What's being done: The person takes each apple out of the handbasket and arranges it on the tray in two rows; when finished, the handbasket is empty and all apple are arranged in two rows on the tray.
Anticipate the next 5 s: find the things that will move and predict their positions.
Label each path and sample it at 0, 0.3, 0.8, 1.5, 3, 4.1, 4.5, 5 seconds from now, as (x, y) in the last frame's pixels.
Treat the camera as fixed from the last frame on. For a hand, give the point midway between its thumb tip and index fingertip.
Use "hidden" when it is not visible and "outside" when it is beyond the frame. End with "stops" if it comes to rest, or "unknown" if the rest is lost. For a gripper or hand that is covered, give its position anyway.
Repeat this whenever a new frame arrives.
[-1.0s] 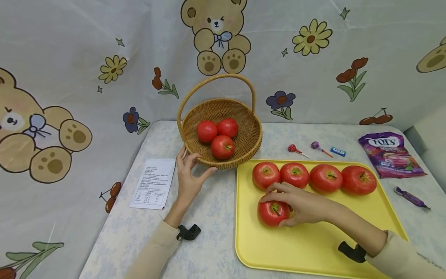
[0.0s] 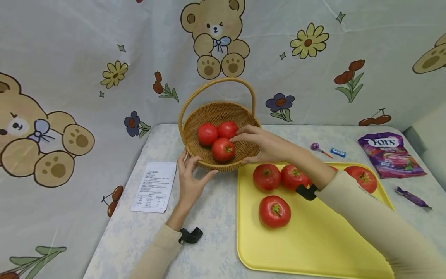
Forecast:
red apple: (223, 150) (223, 150) (223, 151) (220, 152) (220, 149) (266, 149) (294, 169) (308, 201)
right hand: (240, 153) (230, 149) (225, 155) (222, 156) (222, 150) (272, 150) (301, 170) (315, 202)

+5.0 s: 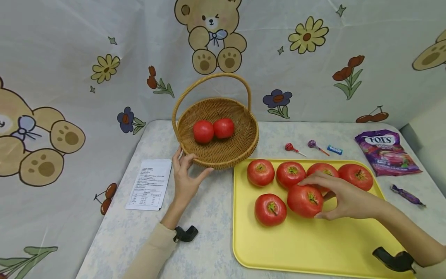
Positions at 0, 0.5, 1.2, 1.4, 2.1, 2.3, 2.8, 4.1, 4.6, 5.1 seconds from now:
right hand: (312, 201) (315, 206) (310, 208) (310, 209) (290, 160) (271, 147) (238, 136) (221, 131) (223, 136) (223, 137)

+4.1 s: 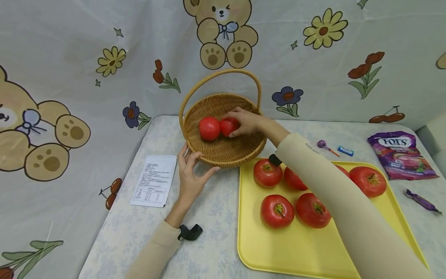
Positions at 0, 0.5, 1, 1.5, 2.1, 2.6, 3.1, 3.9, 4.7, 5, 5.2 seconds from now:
red apple: (230, 127) (231, 133) (231, 134) (234, 127) (271, 139) (327, 169) (346, 195) (355, 212) stops
right hand: (228, 128) (230, 134) (230, 135) (233, 130) (275, 143) (333, 177) (352, 205) (360, 222) (357, 223) stops

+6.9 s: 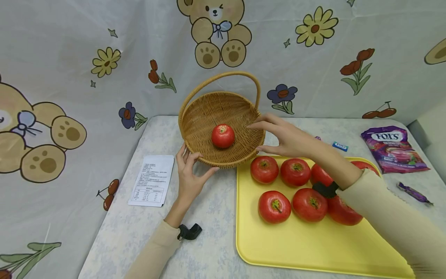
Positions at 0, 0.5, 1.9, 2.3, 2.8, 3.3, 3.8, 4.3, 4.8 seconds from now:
red apple: (223, 136) (223, 136) (224, 141) (226, 142) (231, 134) (258, 128) (304, 141) (359, 171) (387, 203)
right hand: (256, 140) (233, 136) (221, 144) (225, 146) (227, 138) (256, 130) (305, 145) (361, 175) (395, 201)

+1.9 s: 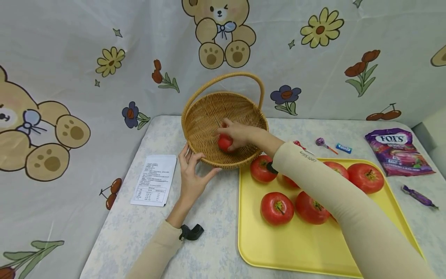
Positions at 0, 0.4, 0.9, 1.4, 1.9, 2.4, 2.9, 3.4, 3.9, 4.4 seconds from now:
red apple: (226, 142) (229, 142) (234, 135) (262, 129) (308, 143) (363, 174) (391, 206) (390, 209) (386, 210) (386, 210)
right hand: (224, 144) (228, 146) (230, 138) (260, 131) (309, 146) (366, 177) (400, 204) (399, 208) (393, 212) (393, 218)

